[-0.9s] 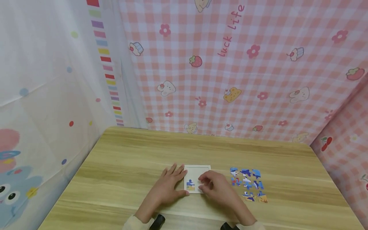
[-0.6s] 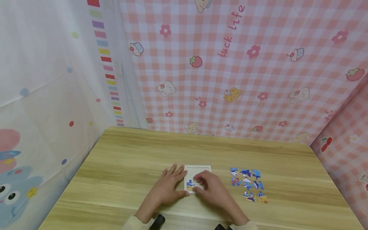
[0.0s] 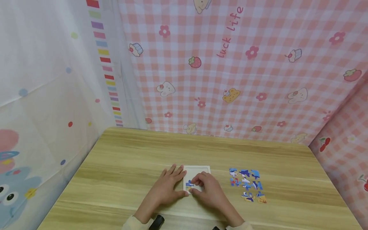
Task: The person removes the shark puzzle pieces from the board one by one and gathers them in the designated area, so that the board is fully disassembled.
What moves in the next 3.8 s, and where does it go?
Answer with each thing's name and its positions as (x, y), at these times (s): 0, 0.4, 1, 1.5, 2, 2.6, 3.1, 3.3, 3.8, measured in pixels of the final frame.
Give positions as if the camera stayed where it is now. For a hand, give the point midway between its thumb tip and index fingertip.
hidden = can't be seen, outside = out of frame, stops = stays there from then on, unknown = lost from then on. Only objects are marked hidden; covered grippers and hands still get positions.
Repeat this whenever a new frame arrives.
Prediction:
blue and yellow shark puzzle corner piece: (190, 185) (190, 186) (193, 186) (201, 186) (212, 185) (227, 187) (235, 192) stops
right hand: (190, 184) (190, 184) (194, 182) (202, 182) (213, 182) (226, 183) (234, 187) stops

